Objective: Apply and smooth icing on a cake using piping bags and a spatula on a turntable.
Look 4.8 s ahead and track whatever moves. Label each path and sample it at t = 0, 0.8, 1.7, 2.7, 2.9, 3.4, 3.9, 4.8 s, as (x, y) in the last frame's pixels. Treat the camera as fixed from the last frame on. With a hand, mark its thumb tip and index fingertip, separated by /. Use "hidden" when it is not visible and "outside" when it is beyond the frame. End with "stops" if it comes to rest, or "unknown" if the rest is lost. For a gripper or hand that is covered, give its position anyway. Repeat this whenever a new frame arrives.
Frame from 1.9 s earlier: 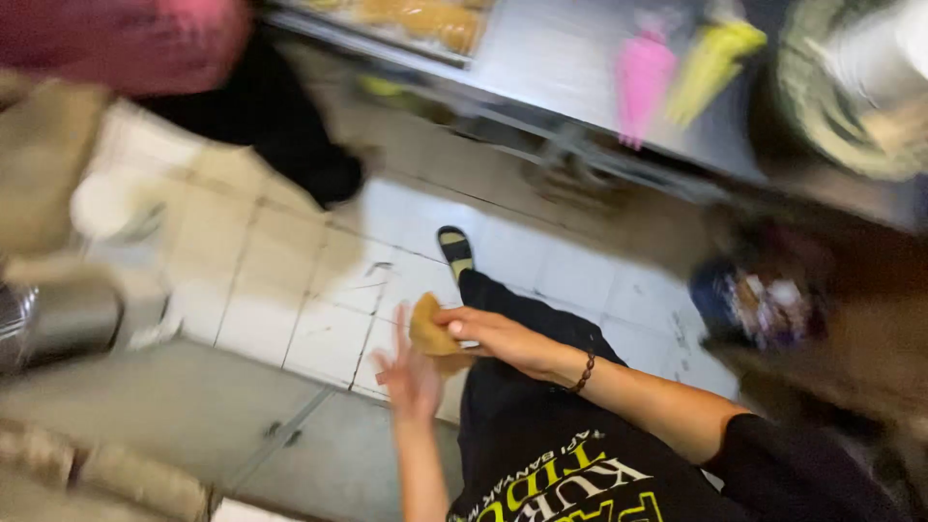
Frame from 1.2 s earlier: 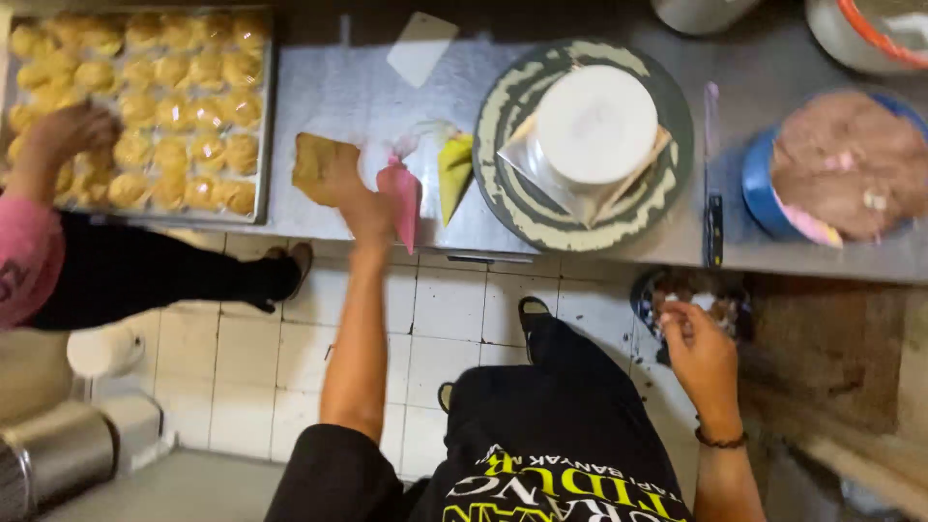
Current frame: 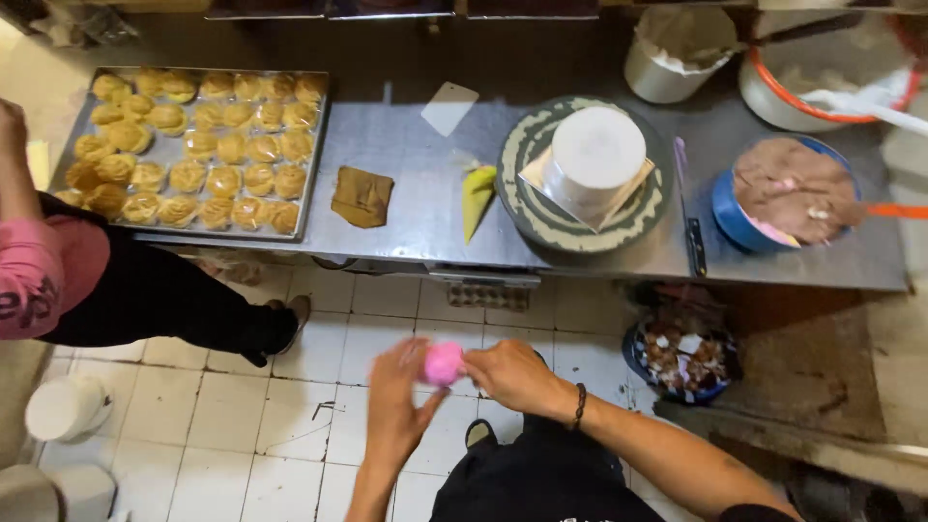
pink piping bag: (442, 364) (555, 383) (696, 209) (685, 213) (688, 211) stops
white frosted cake on a square board: (596, 155) (596, 155) (574, 166) stops
left hand: (453, 399)/(435, 352) (564, 402)/(549, 330) (530, 229)/(533, 225) (518, 239)/(509, 226) (516, 240)/(505, 224) (518, 242)/(501, 227) (516, 244)/(503, 231) (527, 250)/(507, 230)
right hand: (464, 376)/(474, 383) (582, 348)/(555, 348) (707, 197)/(725, 194) (700, 197)/(709, 202) (702, 197)/(713, 199) stops

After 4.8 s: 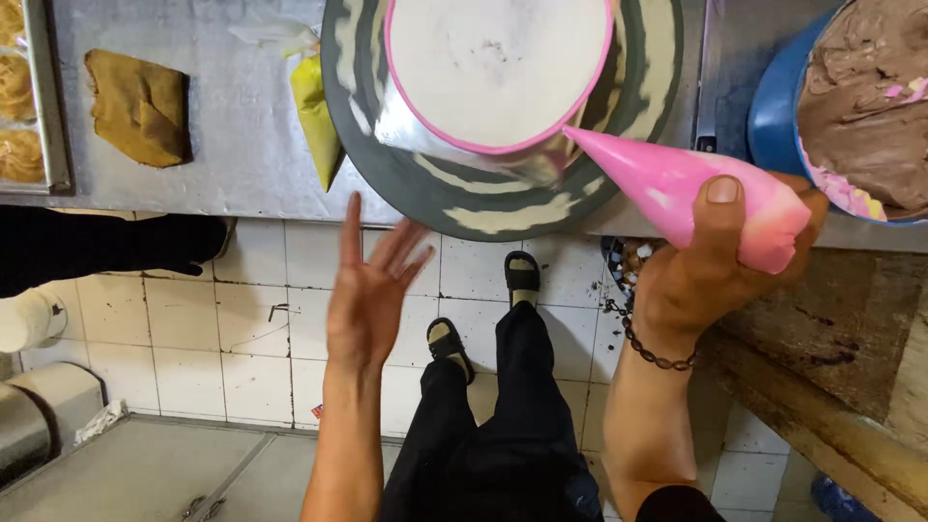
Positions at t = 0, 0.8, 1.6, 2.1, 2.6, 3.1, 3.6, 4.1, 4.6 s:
pink piping bag: (699, 196) (692, 191) (682, 204) (683, 189) (677, 195) (663, 202) (659, 196) (674, 198) (667, 197)
left hand: (375, 271)/(369, 198) (382, 267)/(369, 195) (385, 269)/(379, 199) (325, 262)/(332, 201) (359, 263)/(361, 206) (391, 271)/(399, 204) (375, 267)/(376, 201) (347, 265)/(358, 208) (373, 262)/(375, 206)
right hand: (731, 196)/(754, 187) (718, 188)/(748, 172) (715, 201)/(735, 202) (717, 190)/(736, 187) (715, 196)/(736, 194) (695, 200)/(712, 206) (694, 192)/(709, 198) (709, 196)/(724, 201) (699, 196)/(712, 198)

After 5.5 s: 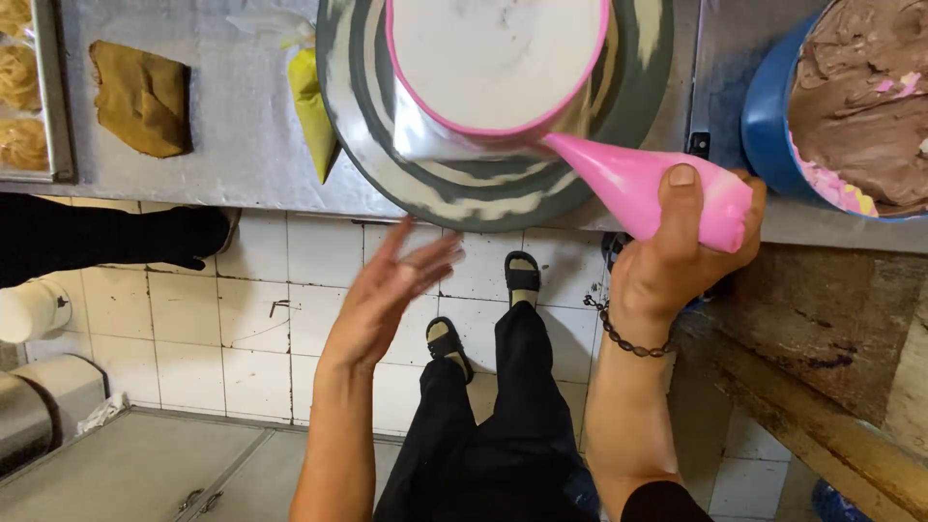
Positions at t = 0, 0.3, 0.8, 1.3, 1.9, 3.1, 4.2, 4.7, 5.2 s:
pink piping bag: (657, 190) (660, 187) (662, 174) (384, 296) (224, 146) stops
yellow piping bag: (312, 109) (312, 109) (312, 109) (312, 109) (298, 69) (423, 426) (661, 238) (587, 208) (608, 202)
white frosted cake on a square board: (496, 41) (490, 43) (484, 35) (492, 24) (492, 24) (492, 24) (479, 38) stops
left hand: (392, 263)/(394, 197) (337, 245)/(336, 191) (395, 254)/(394, 179) (375, 354)/(339, 238) (329, 128)/(278, 44) (375, 424)/(428, 376) (374, 207)/(388, 174) (390, 227)/(411, 182) (307, 216)/(329, 157)
right hand: (692, 184)/(707, 184) (694, 179)/(705, 182) (697, 164)/(714, 164) (349, 292)/(376, 245) (378, 355)/(391, 324) (478, 496)/(455, 480) (663, 240)/(717, 230) (588, 207)/(626, 198) (613, 201)/(644, 197)

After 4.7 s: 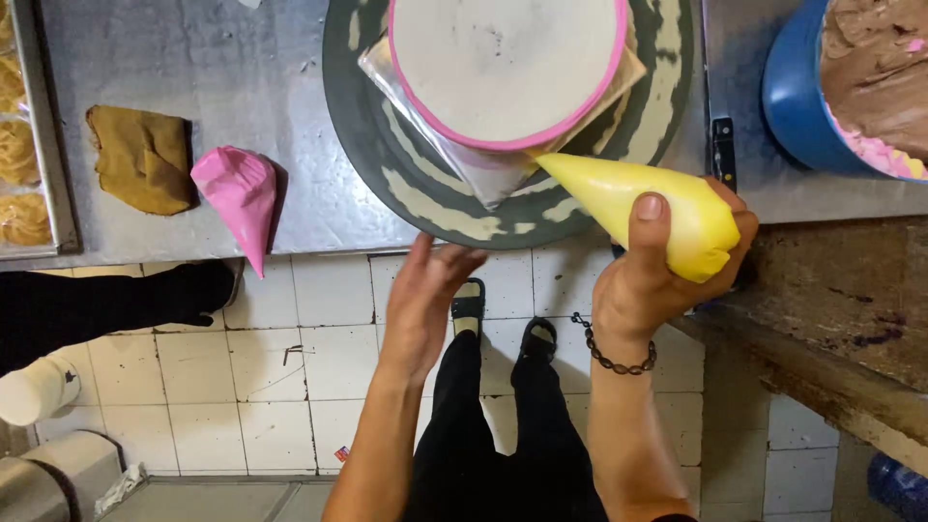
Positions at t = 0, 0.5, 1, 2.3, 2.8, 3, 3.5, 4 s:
yellow piping bag: (652, 210) (671, 201) (683, 201) (666, 208) (664, 209) (662, 203) (672, 203) (665, 199)
left hand: (434, 258)/(444, 208) (345, 257)/(354, 193) (350, 259)/(377, 200) (384, 277)/(390, 208) (290, 277)/(317, 212) (310, 279)/(336, 220) (389, 279)/(402, 224) (366, 272)/(373, 208)
right hand: (659, 209)/(697, 194) (683, 199)/(712, 191) (699, 200)/(724, 193) (682, 202)/(712, 196) (681, 201)/(705, 195) (678, 196)/(702, 191) (688, 194)/(713, 189) (682, 189)/(702, 188)

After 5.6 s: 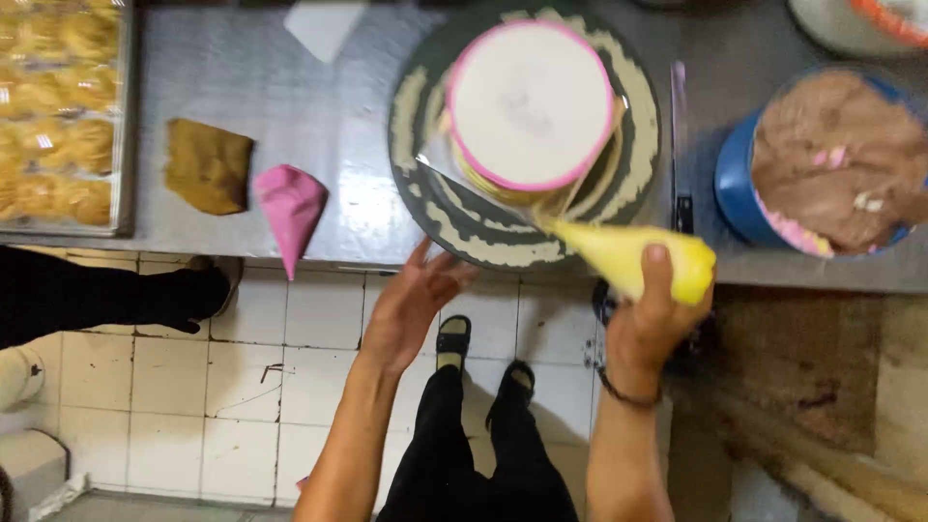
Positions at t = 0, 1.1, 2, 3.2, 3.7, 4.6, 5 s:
yellow piping bag: (638, 260) (382, 197) hidden (378, 206) stops
green patterned turntable: (525, 138) (531, 147) (531, 147) (531, 147) (520, 151) (517, 148) (506, 154)
white frosted cake on a square board: (529, 109) (534, 125) (534, 125) (534, 125) (534, 121) (539, 123) (522, 134)
long black-handled icing knife: (682, 160) hidden (730, 92) (775, 2) outside (335, 241) (353, 262)
left hand: (413, 271)/(434, 233) (395, 238)/(331, 188) (414, 156)/(407, 137) (432, 246)/(408, 224) (518, 274)/(513, 256) (586, 299)/(585, 277) (478, 260)/(469, 234)

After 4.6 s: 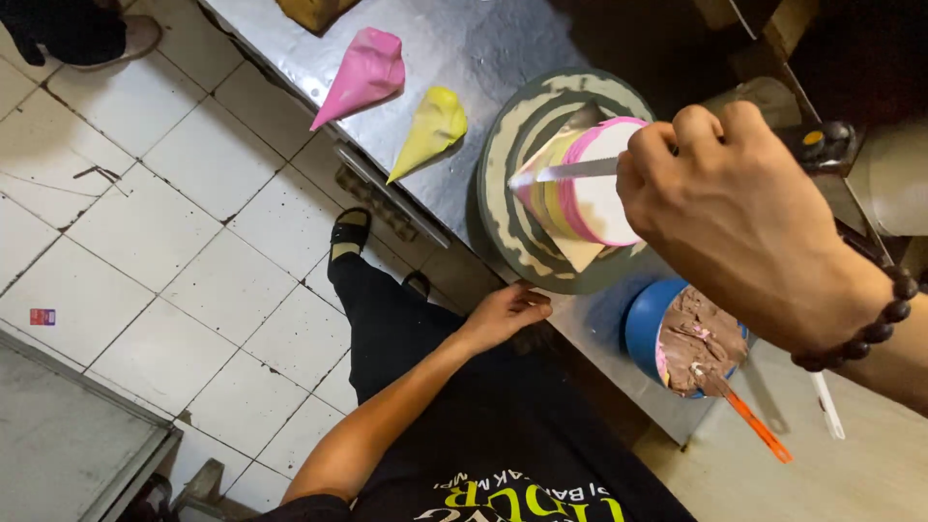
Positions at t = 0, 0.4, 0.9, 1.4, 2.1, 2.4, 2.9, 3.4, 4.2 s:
long black-handled icing knife: (616, 167) (612, 188) (612, 203) (618, 208) (618, 206) (624, 207) (624, 210) (618, 213) (627, 216)
left hand: (543, 313)/(543, 298) (496, 233)/(494, 209) (527, 288)/(531, 270) (516, 257)/(518, 241) (525, 280)/(529, 255) (470, 197)/(470, 168) (487, 219)/(487, 191) (495, 232)/(495, 210) (469, 202)/(468, 168)
right hand: (672, 157)/(679, 151) (675, 190)/(678, 173) (677, 206)/(677, 192) (688, 210)/(685, 192) (687, 211)/(680, 190) (693, 216)/(688, 199) (692, 217)/(684, 198) (686, 222)/(679, 201) (696, 221)/(692, 201)

